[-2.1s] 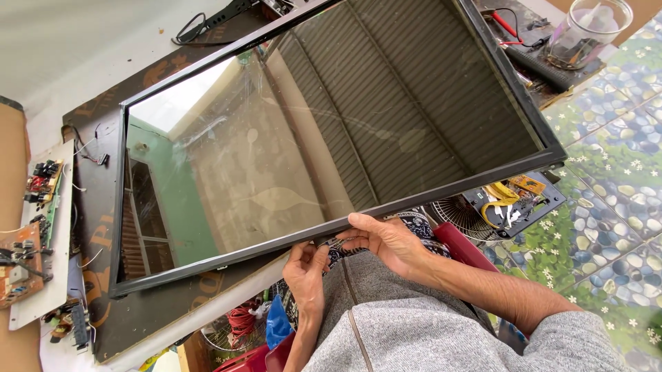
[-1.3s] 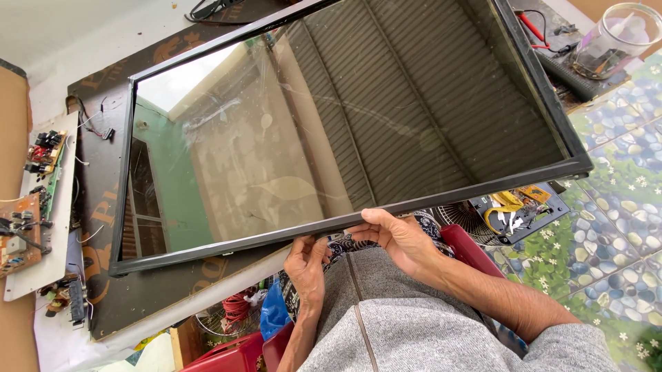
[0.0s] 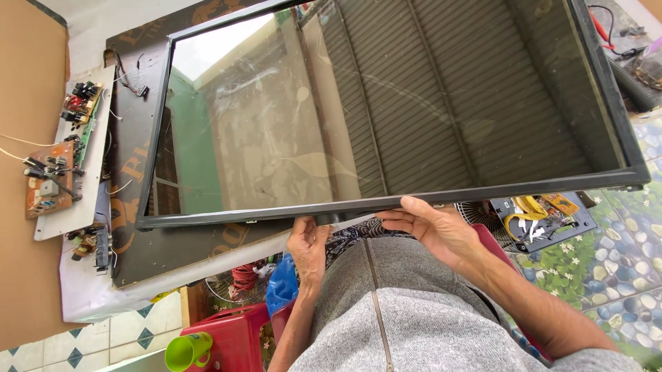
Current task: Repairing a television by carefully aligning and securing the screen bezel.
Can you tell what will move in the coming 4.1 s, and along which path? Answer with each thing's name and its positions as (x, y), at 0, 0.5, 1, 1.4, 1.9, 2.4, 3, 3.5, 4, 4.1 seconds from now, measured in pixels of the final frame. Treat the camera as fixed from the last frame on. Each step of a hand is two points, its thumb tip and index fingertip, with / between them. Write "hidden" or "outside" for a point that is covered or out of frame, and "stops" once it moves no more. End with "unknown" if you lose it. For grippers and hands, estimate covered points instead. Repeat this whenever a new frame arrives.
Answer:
black-framed flat-screen television: (378, 105) (390, 110) (389, 109) (348, 106) stops
roll of black electrical tape: (327, 219) (329, 218) (365, 216) stops
left hand: (326, 220)/(321, 216) (327, 221)/(322, 216) (362, 219)/(360, 220) (364, 228)/(358, 223) (365, 223)/(359, 217) (366, 229)/(360, 219) (365, 232)/(360, 226) stops
right hand: (404, 203)/(395, 198) (470, 197)/(458, 205) (506, 163)/(500, 183) (429, 223)/(414, 217) (387, 208)/(387, 212) (387, 208)/(388, 215) (392, 209)/(392, 212) stops

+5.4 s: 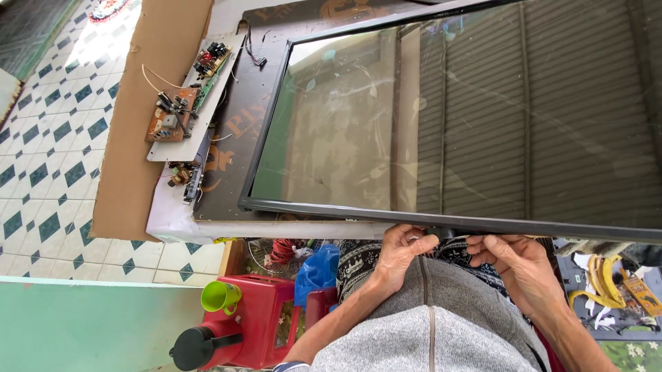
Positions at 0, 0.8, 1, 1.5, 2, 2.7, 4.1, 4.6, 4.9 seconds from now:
right hand: (487, 239)/(474, 240) (489, 238)/(477, 241) (490, 238)/(477, 241) (493, 237)/(483, 243) (491, 246)/(477, 241) (487, 242)/(480, 245) (479, 256)/(463, 249) (483, 253)/(467, 240) (484, 253)/(468, 241)

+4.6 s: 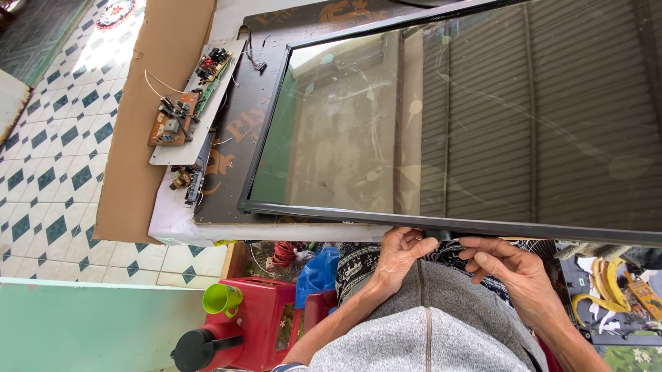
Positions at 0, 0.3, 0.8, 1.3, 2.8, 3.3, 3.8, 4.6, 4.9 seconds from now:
black-framed flat-screen television: (462, 124) (462, 124) (462, 124) (462, 124) (462, 124) (462, 124) (462, 124) (462, 124) (436, 149)
right hand: (477, 255)/(462, 242) (478, 256)/(463, 244) (480, 255)/(466, 243) (480, 255)/(470, 248) (495, 260)/(476, 247) (487, 259)/(475, 260) (491, 261)/(481, 262) (530, 233)/(523, 249) (595, 234)/(558, 240)

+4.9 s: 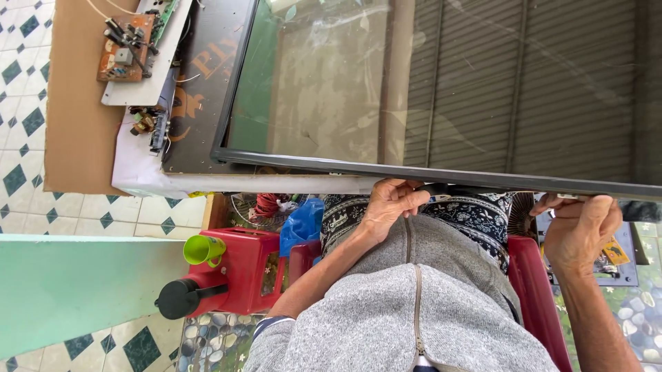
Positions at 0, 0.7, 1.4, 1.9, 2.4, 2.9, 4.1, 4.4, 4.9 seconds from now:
black-framed flat-screen television: (447, 91) (455, 72) (427, 74) (419, 76) (427, 74) (414, 94) (431, 70) (431, 82) (414, 97)
roll of black electrical tape: (437, 192) (437, 193) (443, 191) (443, 190) (454, 186) (460, 181) (459, 173) (459, 179) (456, 173)
left hand: (427, 197)/(423, 190) (427, 199)/(424, 186) (435, 200)/(429, 193) (435, 200)/(437, 181) (447, 197)/(438, 176) (445, 180)/(452, 183) (435, 171)/(450, 174) (438, 173)/(442, 173) (438, 173)/(438, 174)
right hand: (602, 192)/(559, 197) (611, 183)/(594, 165) (634, 189)/(636, 148) (626, 184)/(600, 145) (617, 168)/(603, 142) (611, 167)/(599, 145) (622, 163)/(613, 149) (614, 179)/(610, 180) (613, 166)/(603, 147)

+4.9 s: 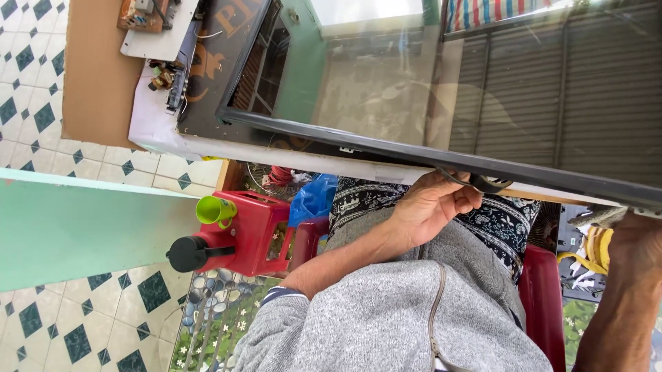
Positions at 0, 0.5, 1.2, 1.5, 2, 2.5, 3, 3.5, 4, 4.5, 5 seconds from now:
black-framed flat-screen television: (455, 85) (453, 78) (465, 55) (467, 58) (485, 67) (495, 79) (497, 92) (521, 88) stops
roll of black electrical tape: (489, 183) (487, 181) (492, 172) (482, 172) (471, 177) (458, 180) (451, 187) (450, 191) (456, 190) (462, 186) (450, 188)
left hand: (468, 179)/(468, 180) (462, 180)/(465, 177) (466, 172)/(472, 168) (455, 174)/(462, 167) (446, 168)/(467, 174) (452, 191)/(450, 186) (450, 192)/(446, 190) (435, 193)/(434, 193) (452, 207)/(455, 190) (458, 197)/(466, 182) (462, 195)/(461, 186)
right hand: outside outside outside outside outside outside outside (612, 227)/(604, 216) (530, 200)/(529, 201) (537, 190)/(525, 193) (523, 208)/(522, 210)

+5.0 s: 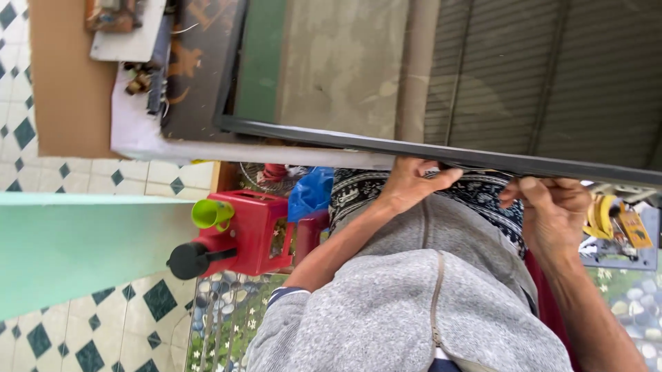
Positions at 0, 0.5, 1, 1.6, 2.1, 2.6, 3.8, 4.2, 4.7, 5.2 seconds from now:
roll of black electrical tape: (447, 167) (444, 171) (445, 170) (447, 170) (446, 169) (456, 174) (467, 175) (458, 174) (464, 176) (474, 172)
left hand: (460, 173)/(458, 165) (454, 176)/(447, 181) (459, 178)/(456, 171) (461, 174)/(459, 169) (459, 175)/(440, 185) (458, 184)/(454, 173) (467, 183)/(462, 171) (462, 186)/(459, 178) (468, 187)/(464, 173) (472, 183)/(463, 168)
right hand: (524, 181)/(523, 183) (522, 181)/(515, 187) (525, 186)/(513, 184) (519, 180)/(509, 182) (511, 176)/(507, 178) (512, 172)/(521, 174) (503, 171)/(513, 167) (505, 171)/(510, 190) (505, 171)/(514, 197) (507, 170)/(514, 195)

